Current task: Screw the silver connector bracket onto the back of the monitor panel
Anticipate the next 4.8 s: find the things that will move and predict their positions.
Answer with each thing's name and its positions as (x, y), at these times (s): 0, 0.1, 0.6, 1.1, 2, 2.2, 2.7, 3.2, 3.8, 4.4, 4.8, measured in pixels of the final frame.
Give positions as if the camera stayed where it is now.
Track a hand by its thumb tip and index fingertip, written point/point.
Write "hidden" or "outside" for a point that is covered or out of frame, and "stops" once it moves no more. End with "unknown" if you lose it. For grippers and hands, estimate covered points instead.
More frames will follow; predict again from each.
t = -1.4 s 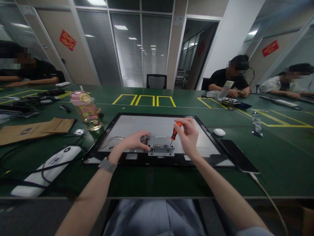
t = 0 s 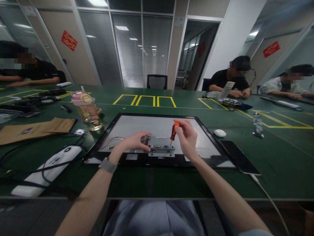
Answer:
right hand: (177, 127)/(174, 121) (178, 127)/(174, 121) (179, 125)/(178, 124) (178, 126)/(176, 124) (174, 127)/(175, 124) (180, 123)/(176, 120) (175, 127)/(175, 125) (180, 125)/(175, 120) (185, 124)/(178, 120) (181, 126)/(175, 122) (174, 127)/(174, 127)

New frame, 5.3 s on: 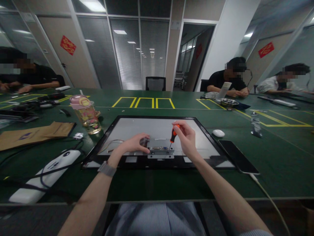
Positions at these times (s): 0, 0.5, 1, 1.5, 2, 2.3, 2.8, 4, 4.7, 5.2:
orange and black screwdriver: (173, 136) (173, 135) (173, 136) (173, 136) (174, 137) (175, 136) (173, 136) (164, 139) (163, 140) (159, 136)
right hand: (175, 127)/(172, 125) (176, 125)/(172, 123) (173, 128)/(172, 123) (175, 128)/(173, 125) (174, 128)/(173, 127) (180, 125)/(174, 124) (177, 127)/(171, 124) (167, 136)/(169, 128) (165, 138)/(166, 130) (164, 134)/(160, 125)

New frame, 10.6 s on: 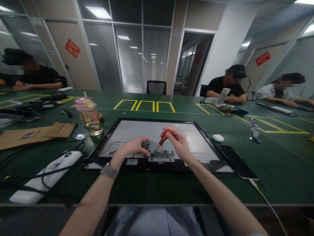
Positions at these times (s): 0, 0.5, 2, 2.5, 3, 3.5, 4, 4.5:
left hand: (150, 156)/(151, 143) (149, 156)/(151, 142) (150, 156)/(151, 142) (152, 140)/(150, 144) stops

